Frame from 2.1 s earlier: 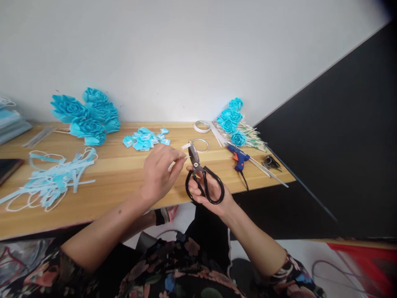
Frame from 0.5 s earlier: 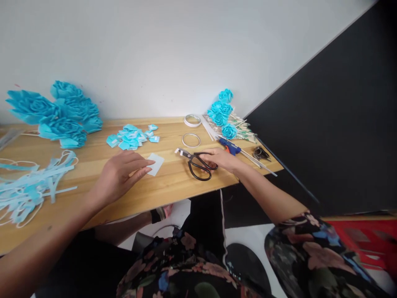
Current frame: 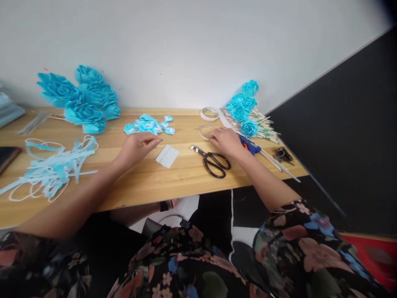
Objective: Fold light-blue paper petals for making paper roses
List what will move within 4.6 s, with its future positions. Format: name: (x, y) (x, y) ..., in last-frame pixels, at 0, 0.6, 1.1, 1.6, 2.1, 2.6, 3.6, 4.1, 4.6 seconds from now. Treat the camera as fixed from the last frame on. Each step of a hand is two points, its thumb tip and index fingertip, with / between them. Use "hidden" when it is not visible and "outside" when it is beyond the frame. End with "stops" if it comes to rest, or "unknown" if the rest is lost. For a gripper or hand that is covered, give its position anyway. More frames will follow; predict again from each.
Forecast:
black-handled scissors: (212, 161) (212, 161) (212, 161) (206, 156) (214, 152) stops
light-blue and white paper square: (167, 156) (167, 156) (156, 141) (158, 143) (163, 154) (154, 139) stops
left hand: (162, 141)/(160, 145) (156, 139)/(157, 147) (154, 139)/(153, 139) (153, 139)/(154, 141) (162, 152)/(164, 153) (148, 132)/(146, 138) (157, 142)/(155, 134) stops
right hand: (212, 138)/(212, 138) (165, 150)/(166, 150) (186, 150)/(184, 143) (209, 159)/(204, 149) (163, 157)/(161, 135) (159, 135)/(155, 126) (161, 144)/(159, 144) (160, 142)/(162, 143) (160, 142)/(163, 143)

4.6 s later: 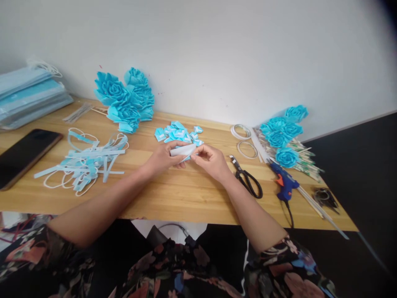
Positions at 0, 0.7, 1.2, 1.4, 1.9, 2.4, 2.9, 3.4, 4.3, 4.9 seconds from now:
light-blue and white paper square: (184, 151) (187, 151) (185, 150) (186, 150) (189, 145) (187, 145) (189, 146) (189, 145) (183, 143) (184, 144)
left hand: (188, 157)/(189, 147) (188, 151)/(189, 145) (186, 156)/(188, 144) (186, 156)/(189, 143) (188, 152)/(185, 130) (187, 150)/(181, 158) (188, 152)/(181, 159) (182, 144)/(181, 151) (184, 145)/(181, 152) (186, 148)/(182, 156)
right hand: (192, 157)/(194, 158) (192, 156)/(193, 139) (192, 156)/(193, 136) (193, 156)/(193, 136) (192, 155)/(189, 148) (190, 156)/(189, 149) (189, 156)/(188, 152) (189, 156)/(188, 154) (199, 150)/(198, 136) (188, 157)/(185, 157)

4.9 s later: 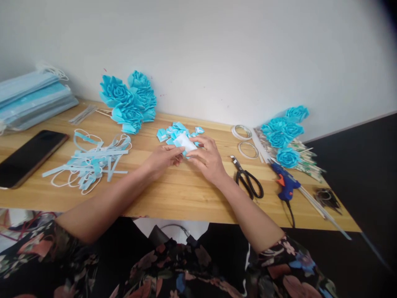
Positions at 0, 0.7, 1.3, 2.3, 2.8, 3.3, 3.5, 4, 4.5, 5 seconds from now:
right hand: (190, 157)/(186, 157) (190, 155)/(190, 153) (191, 155)/(186, 155) (194, 152)/(194, 145) (193, 157)/(190, 148) (192, 156)/(190, 155) (193, 153)/(193, 154) (194, 158)/(189, 149) (189, 156)/(187, 156) (193, 153)/(194, 154)

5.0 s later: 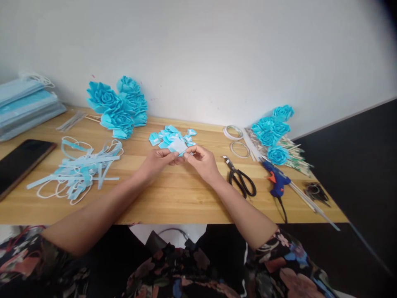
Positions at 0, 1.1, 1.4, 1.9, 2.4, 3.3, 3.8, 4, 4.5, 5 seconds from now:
light-blue and white paper square: (178, 147) (186, 153) (185, 152) (186, 158) (181, 160) (183, 159) (183, 157) (184, 159) (185, 163) (182, 164)
left hand: (182, 154)/(181, 160) (183, 153)/(178, 158) (181, 155)/(178, 160) (182, 156)/(180, 162) (181, 154)/(177, 162) (181, 155)/(177, 165) (180, 153)/(175, 164) (182, 155)/(177, 166) (183, 158)/(178, 167) (181, 155)/(176, 165)
right hand: (185, 155)/(186, 155) (182, 157)/(181, 148) (182, 156)/(181, 148) (184, 154)/(186, 154) (188, 157)/(186, 157) (186, 153)/(185, 151) (191, 151)/(185, 146) (188, 150)/(183, 145) (185, 154)/(186, 156) (188, 156)/(184, 156)

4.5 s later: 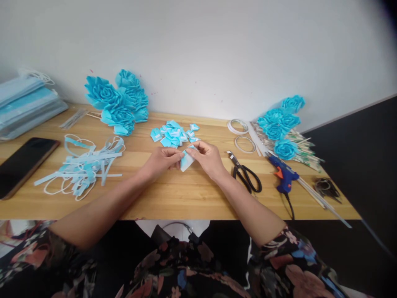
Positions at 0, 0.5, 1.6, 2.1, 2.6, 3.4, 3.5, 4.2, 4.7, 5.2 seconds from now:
light-blue and white paper square: (187, 160) (185, 161) (182, 154) (182, 154) (182, 148) (183, 149) (183, 149) (183, 150) (188, 145) (185, 150)
left hand: (186, 155)/(181, 164) (183, 152)/(179, 161) (181, 148)/(179, 156) (182, 148)/(180, 156) (177, 144)/(176, 152) (179, 145)/(177, 154) (179, 146)/(177, 153) (179, 147)/(178, 153) (181, 148)/(182, 152) (185, 152)/(182, 161)
right hand: (187, 150)/(189, 152) (191, 152)/(186, 152) (190, 153)/(182, 146) (186, 151)/(188, 158) (196, 143)/(197, 148) (183, 152)/(189, 158) (184, 152)/(189, 158) (184, 149)/(186, 155) (191, 146)/(196, 153) (187, 152)/(194, 159)

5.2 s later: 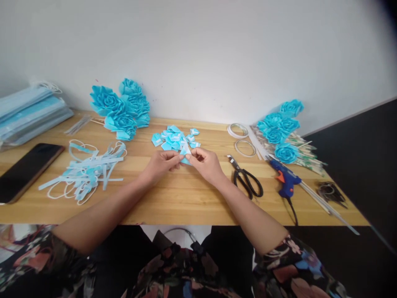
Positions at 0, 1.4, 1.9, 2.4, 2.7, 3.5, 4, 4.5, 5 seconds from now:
right hand: (187, 155)/(194, 162) (194, 148)/(193, 152) (190, 152)/(189, 152) (189, 153)/(190, 156) (189, 154)/(190, 157) (188, 155)/(188, 154) (188, 156)/(188, 157) (188, 155)/(188, 153) (189, 152)/(190, 154)

